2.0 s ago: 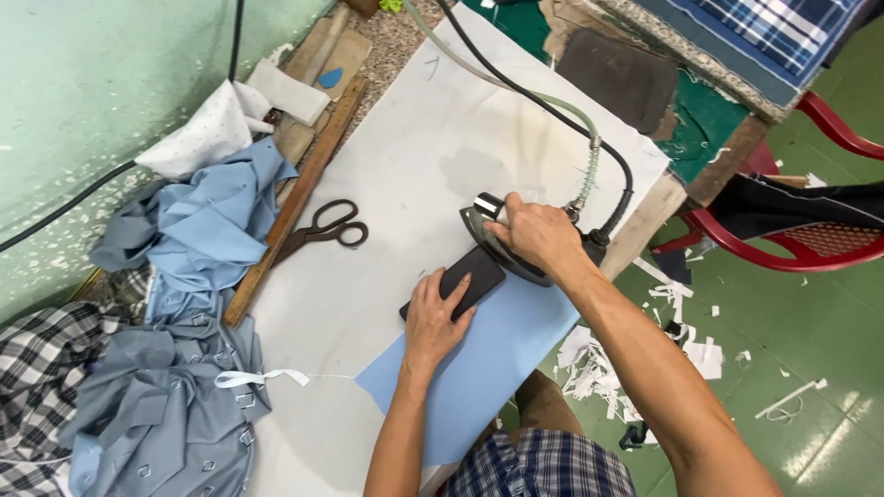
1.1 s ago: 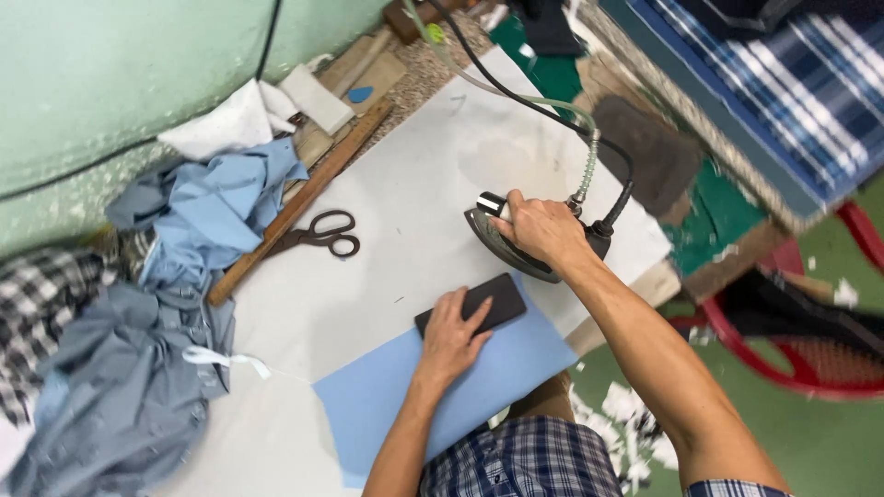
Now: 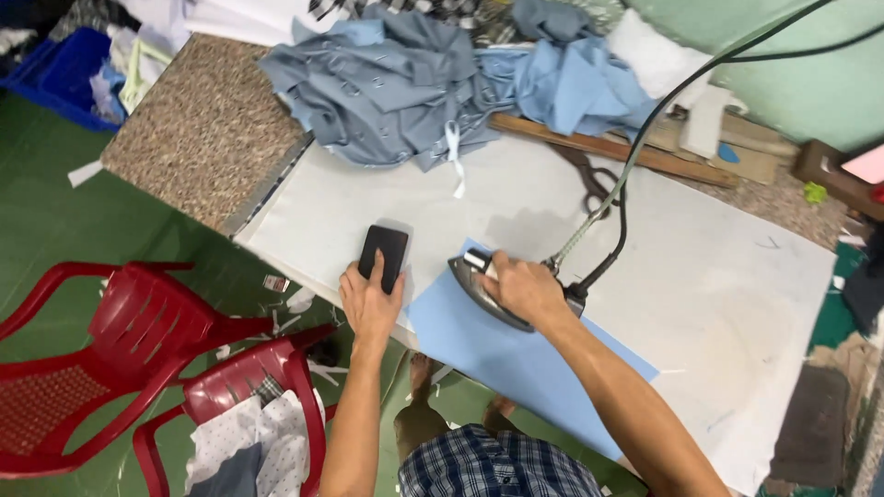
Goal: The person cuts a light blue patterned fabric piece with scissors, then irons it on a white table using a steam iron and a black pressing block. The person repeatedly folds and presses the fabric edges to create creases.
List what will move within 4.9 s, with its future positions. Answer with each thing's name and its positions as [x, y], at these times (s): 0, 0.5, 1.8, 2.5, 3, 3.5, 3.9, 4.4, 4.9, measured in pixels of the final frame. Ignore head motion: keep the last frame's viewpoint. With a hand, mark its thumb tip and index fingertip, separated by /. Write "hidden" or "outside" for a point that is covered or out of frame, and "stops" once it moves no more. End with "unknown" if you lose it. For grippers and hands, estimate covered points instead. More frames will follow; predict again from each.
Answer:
steam iron: [511, 293] [495, 263] [755, 388] [730, 356] [730, 357] [739, 363] [739, 363] [734, 358] [718, 364]
black pressing block: [380, 265] [372, 253] [669, 244] stops
light blue fabric sleeve piece: [522, 353] [522, 353] [522, 353] [522, 353] [522, 353] [524, 348] [523, 362] [550, 368] [555, 361]
left hand: [400, 276]/[379, 254] [396, 265]/[373, 242] [692, 275]/[696, 245] unknown
right hand: [480, 280]/[502, 272] [460, 242]/[483, 240] [780, 362]/[784, 369] [749, 351]/[774, 327] [764, 404]/[783, 357] [600, 349]/[612, 330] [620, 381]/[620, 380] [781, 387]/[785, 370] [740, 346]/[759, 338]

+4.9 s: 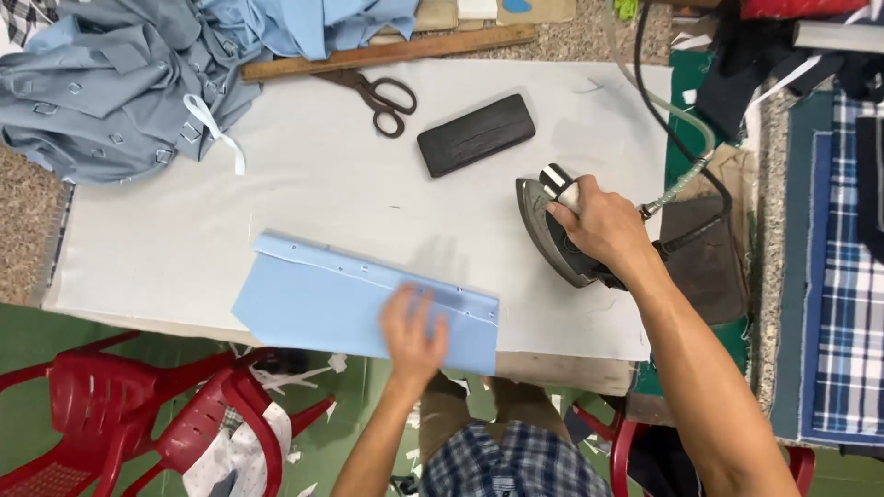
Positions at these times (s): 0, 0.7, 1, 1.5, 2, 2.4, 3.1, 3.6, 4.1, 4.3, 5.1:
steam iron: [577, 235] [575, 287] [576, 289] [576, 316] [567, 320] [566, 319] [539, 300] [568, 278] [564, 278] [566, 278] [556, 308]
left hand: [436, 314]/[422, 293] [496, 349]/[485, 303] [495, 348]/[484, 301] [500, 338]/[486, 288] [497, 334]/[485, 286] [495, 331]/[483, 285] [445, 310]/[427, 265] [480, 317]/[467, 272] [449, 307]/[436, 274] [481, 320]/[471, 276] [479, 322]/[470, 278]
right hand: [554, 210]/[581, 193] [558, 280]/[581, 253] [561, 286]/[577, 256] [546, 325]/[566, 293] [536, 327]/[551, 298] [533, 325]/[548, 296] [501, 303]/[517, 274] [535, 258]/[565, 243] [541, 259]/[566, 239] [542, 260]/[565, 237] [520, 312]/[539, 284]

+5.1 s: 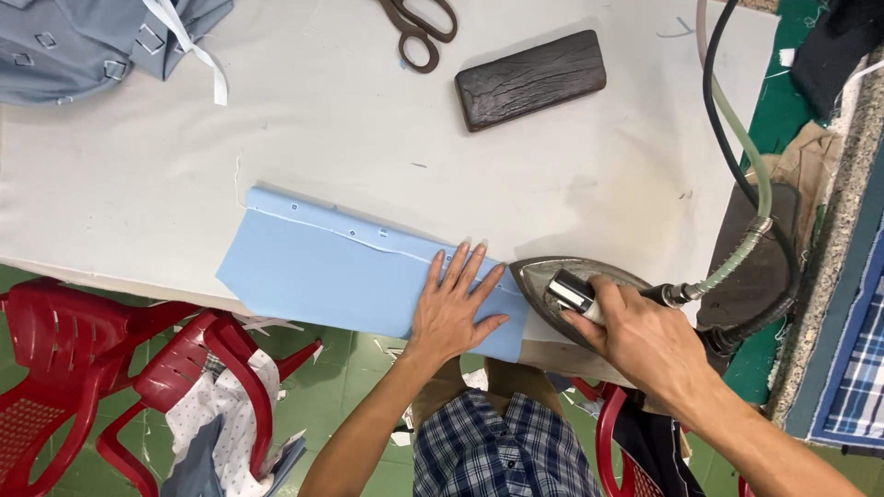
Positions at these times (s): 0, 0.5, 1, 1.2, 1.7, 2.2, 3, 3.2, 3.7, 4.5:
steam iron: [597, 304] [568, 287] [522, 264] [516, 264] [508, 267] [486, 252] [464, 242] [446, 234] [412, 232] [399, 226]
light blue fabric sleeve piece: [373, 273] [368, 271] [375, 277] [376, 279] [375, 284] [367, 280] [359, 278] [355, 278] [360, 282] [352, 284]
left hand: [513, 316]/[506, 264] [480, 290]/[462, 239] [426, 270]/[410, 223] [361, 244]/[339, 208] [386, 255]/[369, 208] [373, 247]/[357, 201] [334, 236]/[315, 193] [333, 233]/[314, 191] [286, 224]/[252, 188] [319, 245]/[295, 203]
right hand: [571, 318]/[595, 285] [541, 301]/[562, 270] [492, 278]/[510, 247] [489, 283]/[500, 243] [565, 322]/[526, 272] [456, 265]/[478, 232] [442, 258]/[457, 225] [421, 247]/[438, 215] [377, 244]/[399, 210] [360, 240]/[390, 206]

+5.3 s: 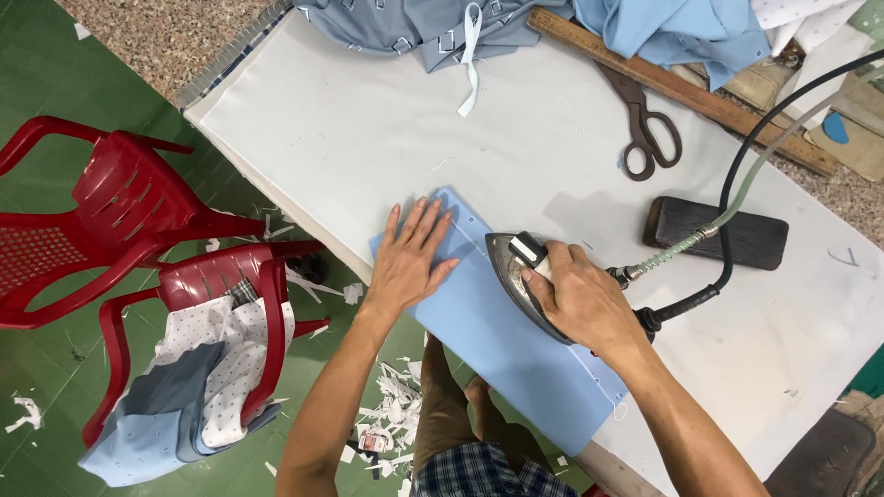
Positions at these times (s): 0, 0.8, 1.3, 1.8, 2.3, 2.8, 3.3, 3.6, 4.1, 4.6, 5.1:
steam iron: [558, 287] [542, 267] [508, 231] [504, 224] [505, 222] [505, 226] [492, 209] [499, 206] [632, 376] outside [798, 478]
black pressing block: [717, 233] [717, 233] [717, 233] [717, 233] [682, 256] [655, 352] [343, 285] [369, 186] [502, 249] [594, 342] [723, 300]
left hand: [460, 259]/[451, 212] [461, 259]/[455, 214] [459, 258]/[442, 209] [684, 320]/[705, 279] [688, 307]/[703, 264] [631, 352]/[636, 342] [324, 293]/[337, 276] [370, 192]/[372, 155] [507, 293]/[547, 269] [613, 391]/[656, 381] [742, 349]/[789, 325]
right hand: [527, 274]/[550, 257] [508, 254]/[538, 248] [470, 217]/[503, 214] [457, 210]/[483, 203] [463, 205]/[485, 201] [459, 208]/[491, 205] [446, 197]/[476, 189] [445, 198]/[476, 194] [593, 346]/[616, 349] [797, 476]/[795, 487] [807, 438]/[809, 449]

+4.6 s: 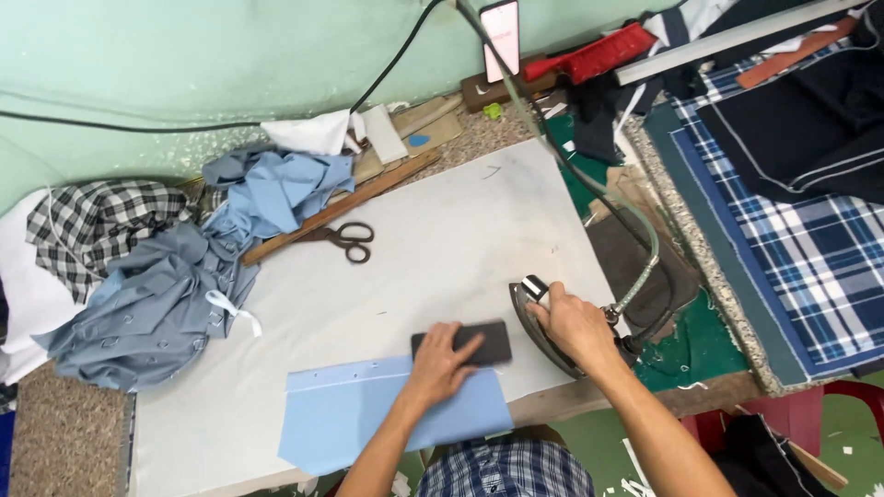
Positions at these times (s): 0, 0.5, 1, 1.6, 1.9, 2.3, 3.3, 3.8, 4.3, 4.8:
steam iron: [564, 329] [545, 304] [491, 245] [482, 250] stops
black pressing block: [461, 345] [480, 249] [467, 184] stops
light blue fabric sleeve piece: [391, 411] [391, 411] [406, 404] [399, 406] [424, 398] [442, 400] [334, 292] [379, 337] [372, 345] [370, 343]
left hand: [473, 365]/[480, 333] [468, 277]/[464, 246] [332, 389]/[321, 369] [313, 385]/[309, 375] [328, 414]/[331, 411] [394, 403]/[399, 396] [200, 337]/[197, 327] [276, 415]/[282, 401] [324, 418]/[301, 390] [344, 416]/[324, 388]
right hand: [530, 309]/[552, 309] [506, 289]/[527, 287] [469, 249]/[487, 219] [419, 372]/[415, 350] [372, 415]/[374, 413] [403, 414]/[400, 419] [425, 285]/[413, 280] [459, 376]/[445, 366] [411, 414]/[405, 378] [477, 296]/[470, 265]

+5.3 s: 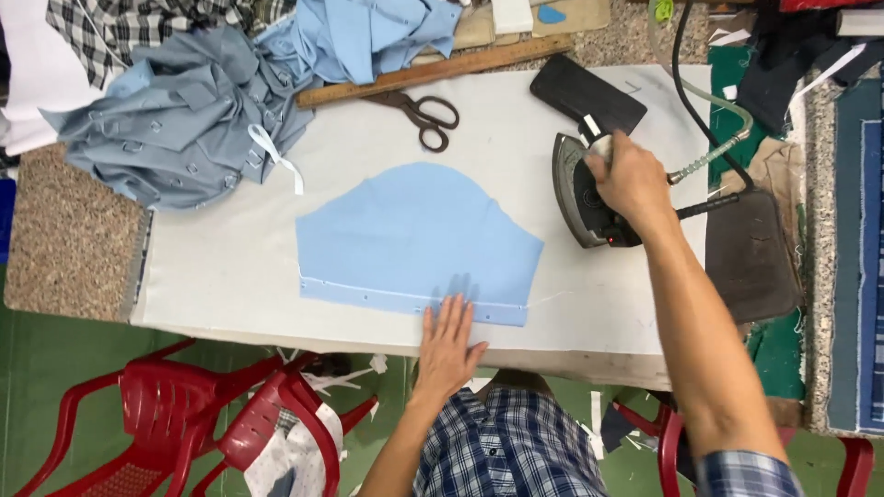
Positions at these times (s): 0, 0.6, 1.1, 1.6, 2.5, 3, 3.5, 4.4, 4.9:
steam iron: [602, 191] [587, 298] [437, 303] [407, 299] [403, 293] [381, 295] [375, 292] [356, 291] [336, 287]
left hand: [487, 342]/[471, 302] [357, 339]/[343, 300] [361, 317]/[344, 283] [258, 301]/[233, 283] [365, 317]/[354, 282] [280, 298]/[258, 277] [323, 302]/[308, 272] [316, 304]/[300, 271] [316, 303]/[296, 271]
right hand: [590, 173]/[616, 154] [568, 282]/[592, 254] [412, 319]/[423, 287] [422, 335]/[405, 297] [380, 309]/[402, 281] [360, 311]/[373, 280] [355, 308]/[369, 277] [383, 321]/[357, 284] [314, 296]/[335, 271]

